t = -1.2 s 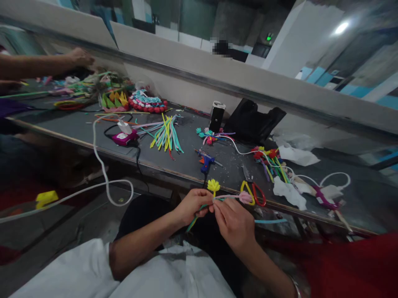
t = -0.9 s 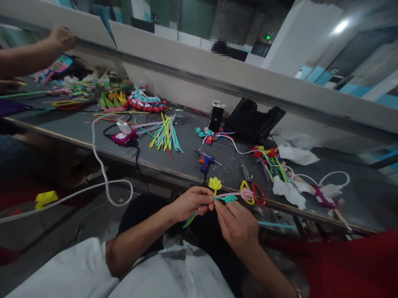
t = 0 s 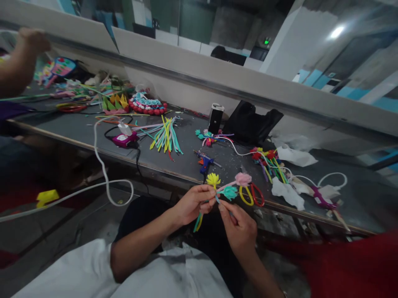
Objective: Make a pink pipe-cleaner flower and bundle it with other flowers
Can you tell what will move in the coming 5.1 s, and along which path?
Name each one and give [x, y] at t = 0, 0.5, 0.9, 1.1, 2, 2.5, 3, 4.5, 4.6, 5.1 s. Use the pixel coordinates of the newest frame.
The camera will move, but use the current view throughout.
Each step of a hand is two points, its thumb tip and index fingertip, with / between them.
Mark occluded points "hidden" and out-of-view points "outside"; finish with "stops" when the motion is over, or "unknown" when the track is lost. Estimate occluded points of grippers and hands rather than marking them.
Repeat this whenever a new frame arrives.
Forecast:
bunch of yellow, teal and pink pipe-cleaner flowers: [218, 192] [217, 199] [221, 216] [221, 219] [216, 201] [216, 203] [221, 225] [214, 207] stops
light blue pipe cleaner: [219, 201] [217, 206] [226, 213] [231, 217] [259, 237] [256, 248] hidden hidden [215, 207] [221, 208]
left hand: [216, 194]/[213, 198] [216, 200]/[213, 202] [218, 215]/[215, 217] [220, 219]/[216, 222] [216, 201]/[207, 204] [215, 204]/[210, 205] [218, 226]/[213, 223] [219, 212]/[213, 214] [216, 209]/[211, 212] [220, 206]/[213, 211]
right hand: [222, 208]/[218, 203] [220, 211]/[217, 209] [226, 210]/[226, 213] [226, 210]/[226, 213] [221, 218]/[216, 208] [223, 214]/[219, 213] [227, 213]/[225, 217] [218, 209]/[217, 214] [217, 214]/[214, 219] [227, 212]/[223, 213]

